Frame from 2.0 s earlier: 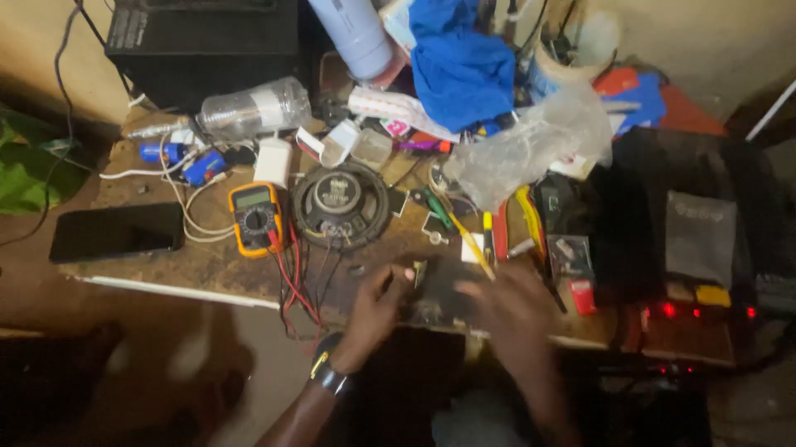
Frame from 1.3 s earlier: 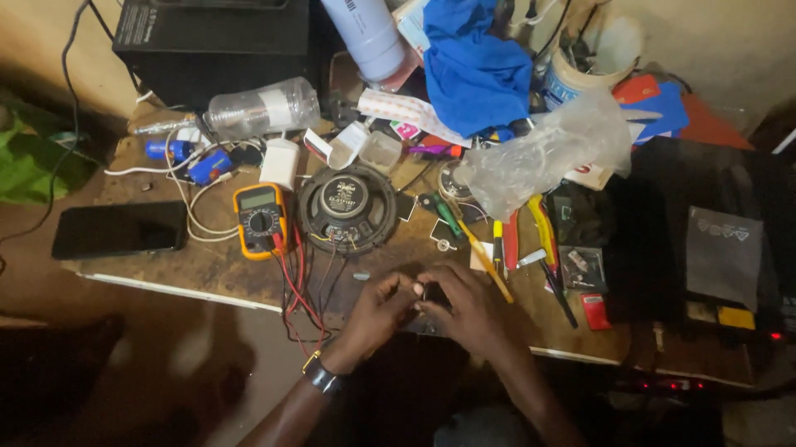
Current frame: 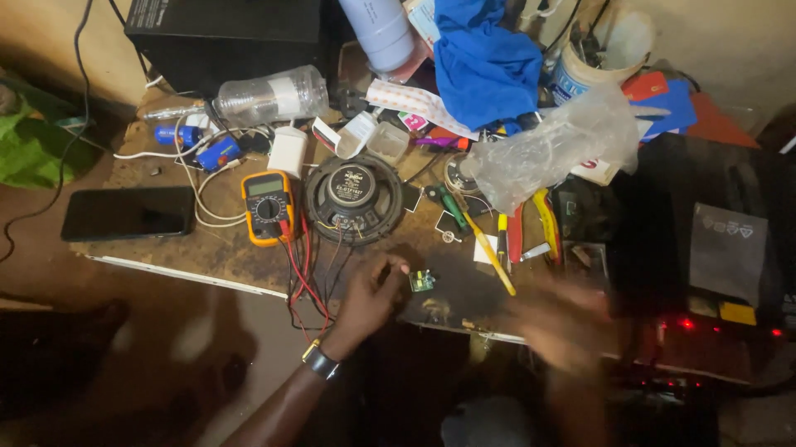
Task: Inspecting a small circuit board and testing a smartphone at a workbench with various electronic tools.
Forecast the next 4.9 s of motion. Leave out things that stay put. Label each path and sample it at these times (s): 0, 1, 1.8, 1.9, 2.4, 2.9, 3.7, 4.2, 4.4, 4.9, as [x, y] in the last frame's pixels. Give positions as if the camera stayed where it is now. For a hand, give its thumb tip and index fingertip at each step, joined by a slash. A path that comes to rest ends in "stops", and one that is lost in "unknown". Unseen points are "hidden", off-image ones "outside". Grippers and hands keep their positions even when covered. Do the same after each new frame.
left hand: [402, 267]/[407, 276] [424, 284]/[424, 277] [429, 290]/[432, 276] [434, 289]/[437, 273] [431, 285]/[438, 274] [423, 283]/[422, 275] [419, 278]/[416, 259] [419, 291]/[416, 283] stops
right hand: [599, 308]/[555, 294] [441, 279]/[436, 271] [459, 265]/[455, 260] [460, 260]/[454, 261] [459, 259]/[454, 262] [440, 285]/[433, 260] [429, 291]/[424, 263] [419, 295]/[416, 266] [420, 293]/[417, 265] [425, 300]/[435, 260]

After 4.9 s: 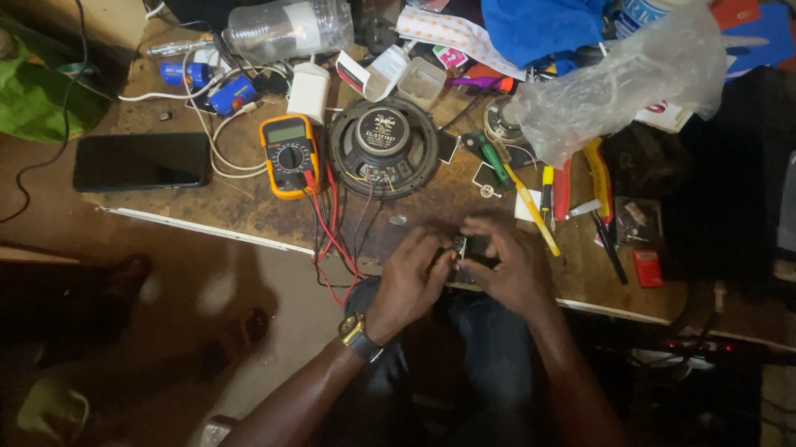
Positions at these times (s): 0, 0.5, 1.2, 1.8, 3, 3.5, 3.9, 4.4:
metal tweezers: [585, 207] [585, 207] [585, 207] [585, 207] [582, 207] [600, 213] [489, 233] [485, 245]
left hand: [451, 252]/[452, 247] [445, 245]/[455, 236] [454, 249]/[461, 236] [453, 249]/[461, 233] [473, 267]/[455, 227] [473, 253]/[458, 221] [461, 251]/[460, 215] [450, 243]/[455, 217]
right hand: [459, 262]/[471, 219] [462, 257]/[469, 228] [456, 260]/[466, 227] [457, 260]/[469, 222] [584, 209]/[592, 206] [598, 212]/[606, 217] [487, 242]/[484, 225] [473, 240]/[474, 225]

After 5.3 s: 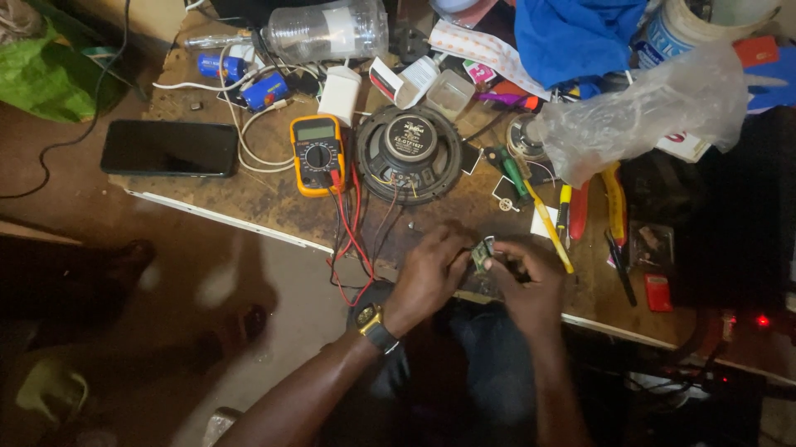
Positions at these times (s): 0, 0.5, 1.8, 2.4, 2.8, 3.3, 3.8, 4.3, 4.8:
left hand: [472, 253]/[477, 241] [473, 257]/[470, 251] [472, 258]/[471, 254] [476, 260]/[473, 255] [471, 260]/[468, 262] [471, 258]/[470, 261] [466, 257]/[466, 250] stops
right hand: [486, 263]/[493, 247] [506, 264]/[523, 237] [503, 264]/[510, 251] [498, 265]/[505, 255] [491, 271]/[502, 257] [496, 265]/[501, 258] [490, 272]/[506, 254] [490, 272]/[501, 254] [489, 273]/[499, 257]

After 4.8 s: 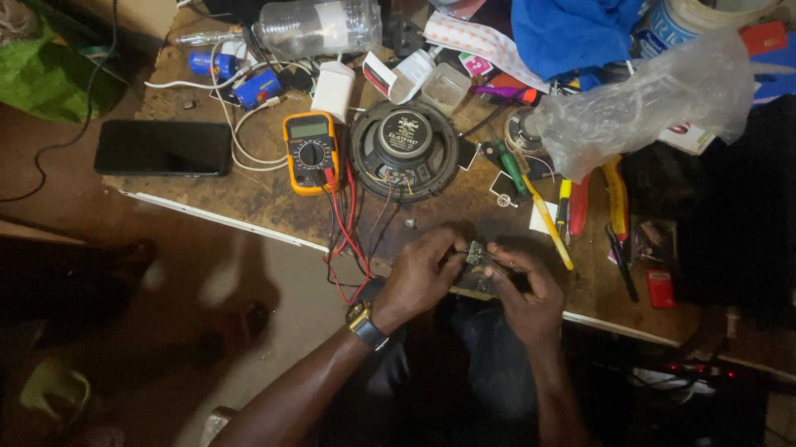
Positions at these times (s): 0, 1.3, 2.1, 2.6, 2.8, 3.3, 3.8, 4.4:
small green circuit board: [474, 253] [474, 254] [472, 256] [472, 269] [477, 284] [380, 405] outside outside
metal tweezers: [500, 262] [496, 265] [497, 272] [498, 276] [508, 297] [411, 399] outside hidden
left hand: [462, 257]/[461, 247] [466, 246]/[476, 237] [466, 249]/[479, 232] [459, 255]/[477, 247] [469, 272]/[482, 260] [366, 393]/[372, 367] outside outside
right hand: [488, 270]/[498, 254] [484, 267]/[492, 253] [490, 269]/[490, 259] [492, 273]/[496, 266] [499, 293]/[503, 284] [404, 400]/[406, 379] outside outside

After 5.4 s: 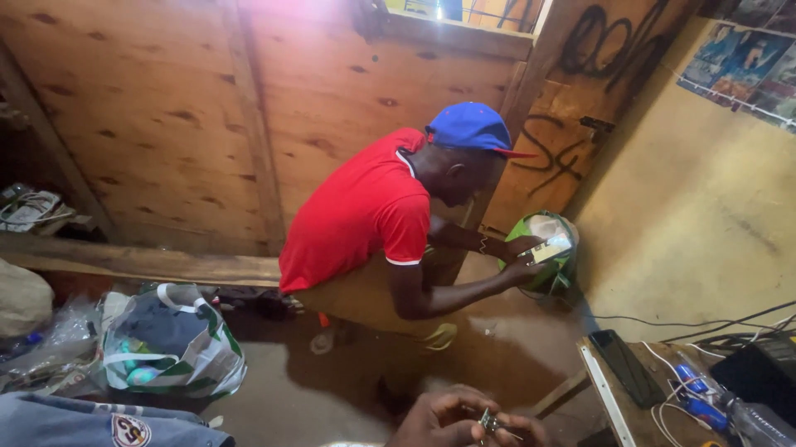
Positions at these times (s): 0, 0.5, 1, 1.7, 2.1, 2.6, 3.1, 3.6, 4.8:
small green circuit board: [488, 422] [484, 406] [481, 413] outside outside outside outside outside outside
metal tweezers: [510, 433] hidden hidden outside outside outside outside hidden outside
left hand: [481, 431]/[490, 410] [479, 405]/[487, 392] [474, 398]/[481, 387] [501, 436]/[519, 428] [508, 441]/[526, 433] outside/[531, 438] outside outside outside

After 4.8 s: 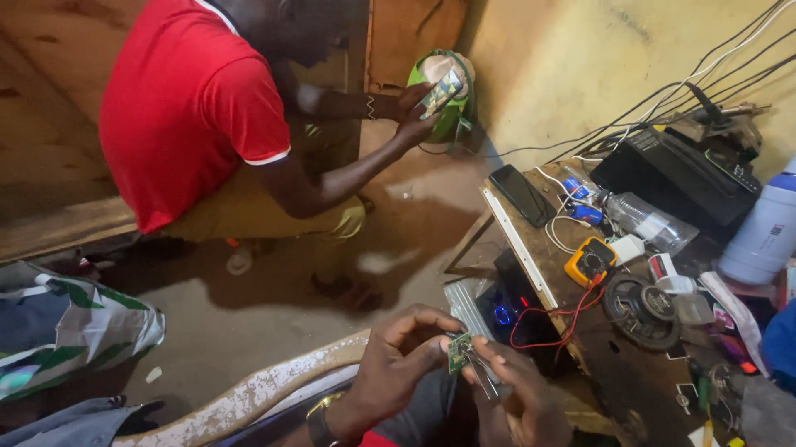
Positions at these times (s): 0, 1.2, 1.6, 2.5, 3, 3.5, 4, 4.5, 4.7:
small green circuit board: [459, 351] [445, 348] [444, 347] [449, 340] [452, 345] [453, 338] [452, 337] stops
metal tweezers: [483, 372] hidden [467, 367] [475, 358] [475, 365] [481, 364] [469, 364] [471, 357] [473, 352]
right hand: [465, 368]/[493, 360] [459, 354]/[465, 352] [451, 363]/[465, 354] [458, 358]/[474, 346] [458, 362]/[474, 353] [461, 356]/[465, 348] [455, 363]/[464, 349] [457, 357]/[464, 351] [467, 347]/[470, 347]

